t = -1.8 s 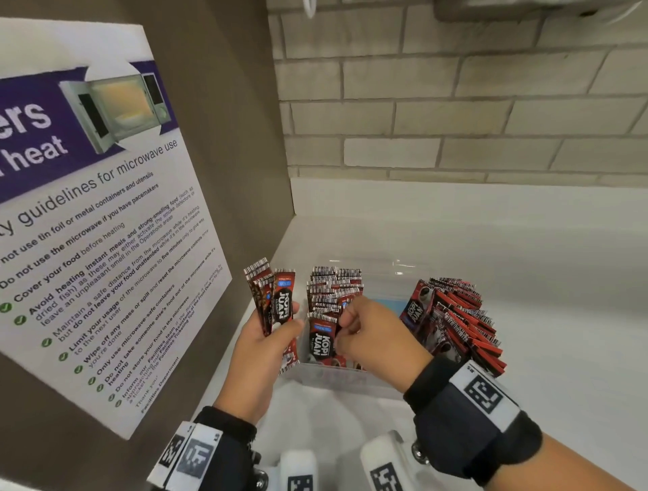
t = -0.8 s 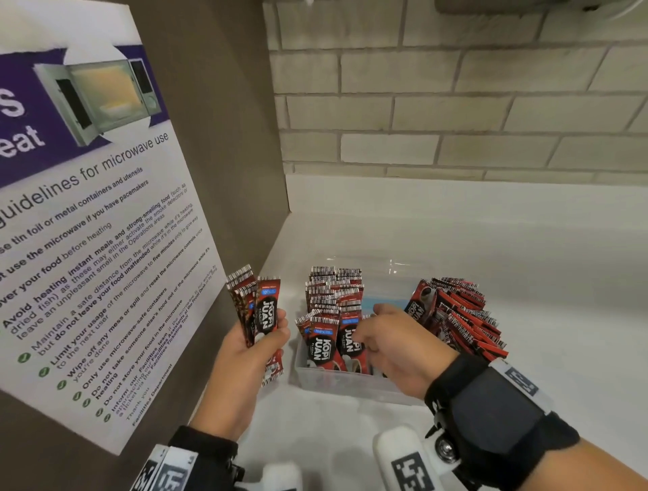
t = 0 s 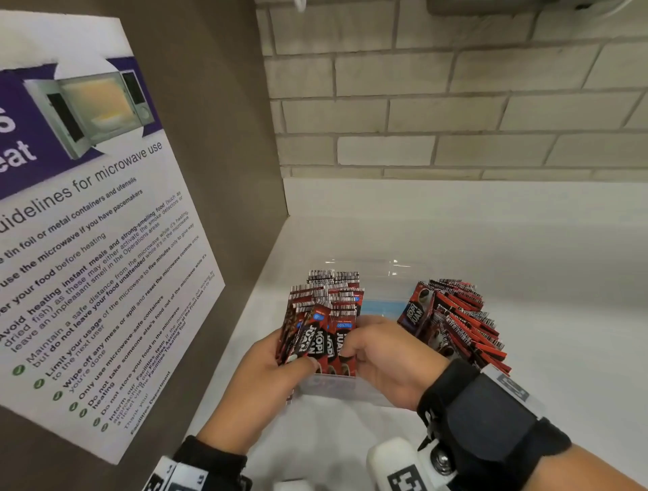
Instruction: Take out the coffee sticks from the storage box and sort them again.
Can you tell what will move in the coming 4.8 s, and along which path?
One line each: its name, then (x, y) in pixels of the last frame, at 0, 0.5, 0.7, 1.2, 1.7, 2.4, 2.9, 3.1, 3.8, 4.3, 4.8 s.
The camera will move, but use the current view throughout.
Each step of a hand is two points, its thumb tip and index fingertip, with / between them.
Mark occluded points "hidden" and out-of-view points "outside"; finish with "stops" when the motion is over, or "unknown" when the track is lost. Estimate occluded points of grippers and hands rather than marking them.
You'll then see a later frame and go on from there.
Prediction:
bunch of red and black coffee sticks: (303, 339) (267, 328) (265, 329) (269, 334) (261, 334) (254, 337) (251, 318) (290, 312) (247, 309) (226, 327) (240, 328)
red and black Kopi Juan coffee stick: hidden (376, 349) (372, 350) (370, 355) (378, 338) (379, 308) (376, 283) (363, 301) (446, 198) (385, 291) (382, 307)
red and black Kopi Juan coffee stick: hidden hidden hidden hidden hidden (383, 322) (376, 313) (357, 333) (289, 307) (265, 324) (279, 327)
left hand: (316, 364)/(327, 342) (290, 351)/(295, 337) (288, 351)/(291, 335) (291, 356)/(297, 336) (286, 352)/(289, 335) (288, 359)/(288, 330) (283, 331)/(288, 319) (329, 333)/(336, 307) (296, 310)/(298, 284) (265, 332)/(268, 302) (281, 335)/(283, 308)
right hand: (339, 360)/(322, 336) (372, 341)/(371, 322) (363, 346)/(358, 339) (368, 350)/(368, 343) (379, 325)/(379, 324) (397, 303)/(387, 267) (389, 283)/(386, 249) (372, 300)/(366, 266) (460, 171)/(456, 166) (389, 266)/(397, 260) (375, 288)/(382, 277)

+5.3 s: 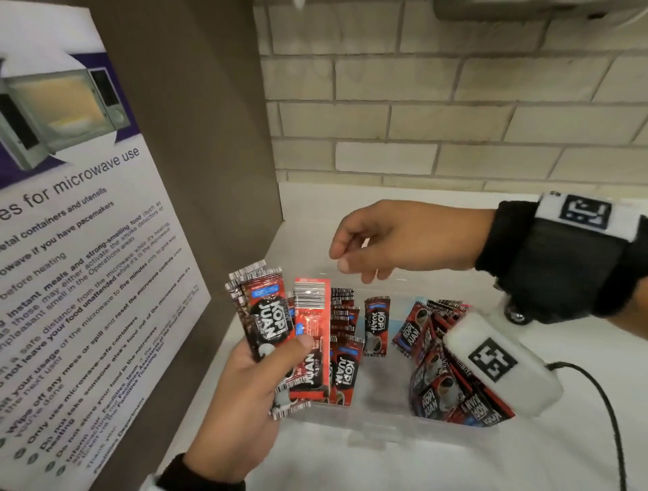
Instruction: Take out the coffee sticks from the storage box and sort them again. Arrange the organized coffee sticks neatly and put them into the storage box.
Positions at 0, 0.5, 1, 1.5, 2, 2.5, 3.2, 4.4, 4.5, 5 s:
bunch of red and black coffee sticks: (269, 332) (288, 333) (288, 328) (285, 316) (255, 323) (250, 333) (290, 348) (374, 363) (379, 354) (321, 321)
red and black Kopi Juan coffee stick: (312, 338) (355, 320) (359, 320) (360, 340) (395, 317) (385, 337) hidden hidden hidden (386, 363)
left hand: (319, 346)/(318, 314) (348, 349)/(337, 334) (336, 341)/(330, 316) (331, 326)/(326, 312) (302, 317)/(296, 311) (296, 347)/(287, 322) (325, 360)/(327, 338) (414, 380)/(413, 360) (420, 369)/(418, 349) (386, 357)/(359, 316)
right hand: (331, 262)/(329, 260) (384, 260)/(379, 275) (378, 294)/(360, 282) (347, 325)/(339, 297) (392, 293)/(401, 293) (377, 303)/(384, 291) (384, 358)/(361, 353) (439, 365)/(438, 358) (440, 364)/(421, 358) (531, 375)/(540, 324)

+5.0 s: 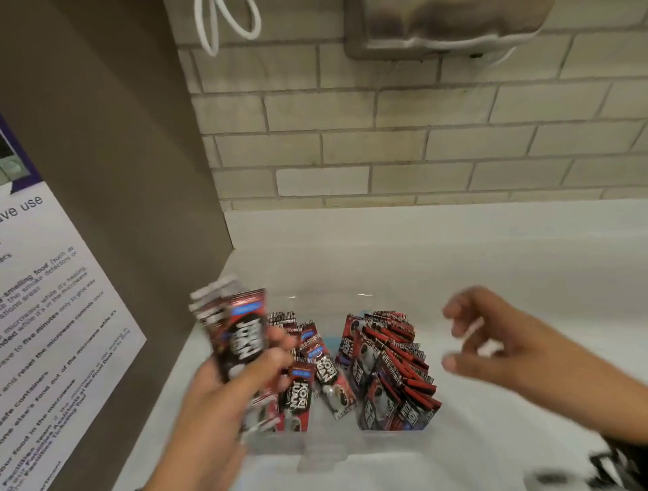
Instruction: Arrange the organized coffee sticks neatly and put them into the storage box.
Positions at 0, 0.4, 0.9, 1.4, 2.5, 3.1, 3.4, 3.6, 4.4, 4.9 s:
bunch of red and black coffee sticks: (241, 349) (197, 417) (172, 397) (153, 423) (311, 326) (336, 300) (332, 298) (300, 295) (163, 328) (163, 331)
clear plastic storage box: (329, 397) (331, 392) (317, 390) (329, 391) (335, 391) stops
red and black Kopi Juan coffee stick: (326, 372) (326, 372) (326, 372) (326, 372) (326, 372) (326, 372) (326, 372) (326, 381) (328, 385) (325, 379)
left hand: (303, 376)/(284, 339) (240, 421)/(244, 390) (213, 395)/(215, 384) (197, 420)/(197, 408) (345, 334)/(349, 314) (364, 301)/(372, 290) (361, 300)/(369, 287) (328, 292)/(334, 278) (195, 334)/(210, 304) (191, 345)/(207, 310)
right hand: (432, 373)/(442, 324) (417, 422)/(416, 381) (344, 464)/(306, 453) (246, 483)/(266, 427) (382, 381)/(382, 380) (381, 401)/(370, 386) (368, 383)/(344, 381) (340, 396)/(342, 414) (324, 362)/(334, 387) (317, 355)/(320, 368)

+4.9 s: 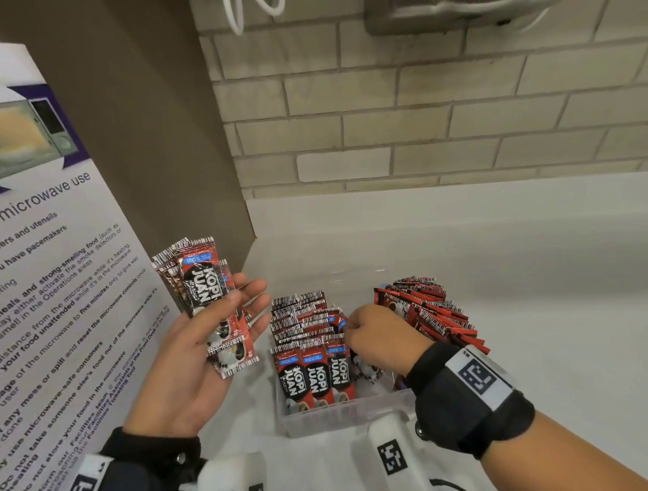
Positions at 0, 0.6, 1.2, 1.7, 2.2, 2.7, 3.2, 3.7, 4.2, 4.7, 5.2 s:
bunch of red and black coffee sticks: (210, 300) (220, 307) (238, 311) (229, 317) (258, 340) (257, 330) (251, 324) (214, 316) (212, 323) (209, 325) (249, 330)
red and black Kopi Juan coffee stick: (360, 354) (351, 313) (349, 319) (344, 316) (357, 316) (357, 316) (357, 316) (357, 316) (362, 331) (350, 332) (345, 345)
left hand: (240, 309)/(247, 283) (252, 315)/(258, 289) (270, 326)/(275, 296) (261, 326)/(264, 300) (285, 343)/(292, 317) (284, 330)/(291, 301) (278, 322)/(287, 292) (243, 317)/(242, 294) (244, 334)/(241, 301) (240, 337)/(239, 302) (290, 338)/(284, 323)
right hand: (350, 332)/(355, 343) (359, 310)/(349, 304) (357, 326)/(357, 316) (346, 345)/(344, 333) (305, 372)/(309, 336) (303, 366)/(300, 324) (297, 373)/(293, 327) (341, 351)/(336, 318) (377, 308)/(362, 310) (373, 305)/(350, 310) (325, 273)/(311, 261)

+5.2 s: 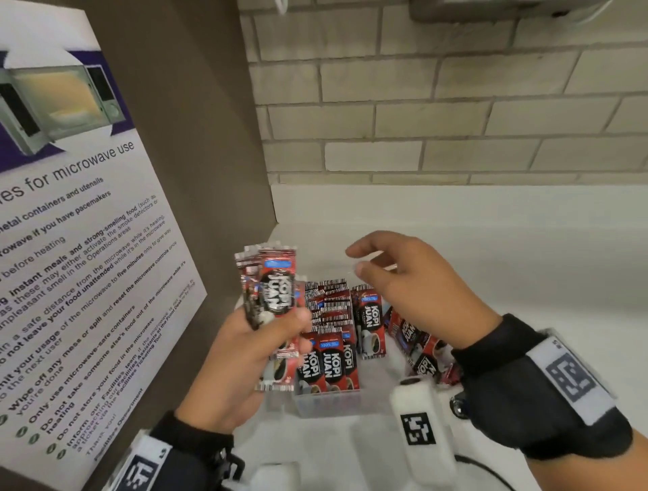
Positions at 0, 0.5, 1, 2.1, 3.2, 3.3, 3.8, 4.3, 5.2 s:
bunch of red and black coffee sticks: (274, 309) (307, 324) (256, 318) (269, 322) (282, 321) (288, 323) (287, 319) (275, 323) (291, 327)
red and black Kopi Juan coffee stick: hidden (367, 298) (383, 320) (381, 328) (386, 337) (386, 337) hidden hidden hidden
red and black Kopi Juan coffee stick: hidden hidden hidden hidden (371, 316) (361, 311) (383, 326) (376, 336) (376, 344)
left hand: (314, 320)/(308, 306) (340, 316)/(345, 309) (281, 301)/(288, 301) (293, 306)/(299, 303) (302, 312)/(314, 310) (309, 314)/(320, 309) (309, 309)/(319, 306) (294, 312)/(306, 310) (313, 318)/(322, 314)
right hand: (352, 260)/(339, 248) (354, 260)/(361, 252) (384, 278)/(372, 276) (379, 271)/(361, 272) (389, 271)/(378, 262) (387, 271)/(374, 264) (404, 284)/(384, 287) (393, 291)/(376, 284) (389, 318)/(388, 330)

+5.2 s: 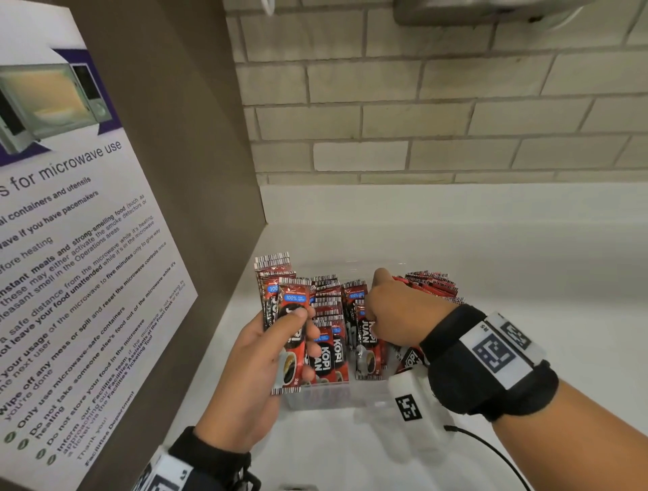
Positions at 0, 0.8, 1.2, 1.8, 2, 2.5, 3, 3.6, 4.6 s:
bunch of red and black coffee sticks: (285, 324) (277, 322) (297, 302) (256, 310) (248, 308) (251, 309) (294, 298) (269, 306) (294, 297)
red and black Kopi Juan coffee stick: (368, 339) (354, 331) (356, 333) (356, 333) (356, 333) hidden hidden hidden hidden
red and black Kopi Juan coffee stick: hidden hidden (322, 329) (375, 281) (373, 319) (356, 339) (357, 340) hidden hidden
red and black Kopi Juan coffee stick: hidden hidden hidden hidden hidden hidden (315, 312) (366, 332) (361, 344)
left hand: (306, 314)/(315, 310) (295, 313)/(307, 307) (336, 312)/(336, 293) (282, 305)/(293, 298) (273, 301)/(284, 297) (278, 305)/(287, 297) (338, 318)/(336, 302) (272, 297)/(297, 296) (308, 297)/(327, 300)
right hand: (380, 314)/(379, 325) (370, 296)/(350, 295) (314, 286)/(318, 267) (372, 244)/(363, 234) (367, 284)/(356, 281) (361, 291)/(351, 283) (308, 285)/(309, 266) (358, 305)/(353, 291) (324, 273)/(324, 259)

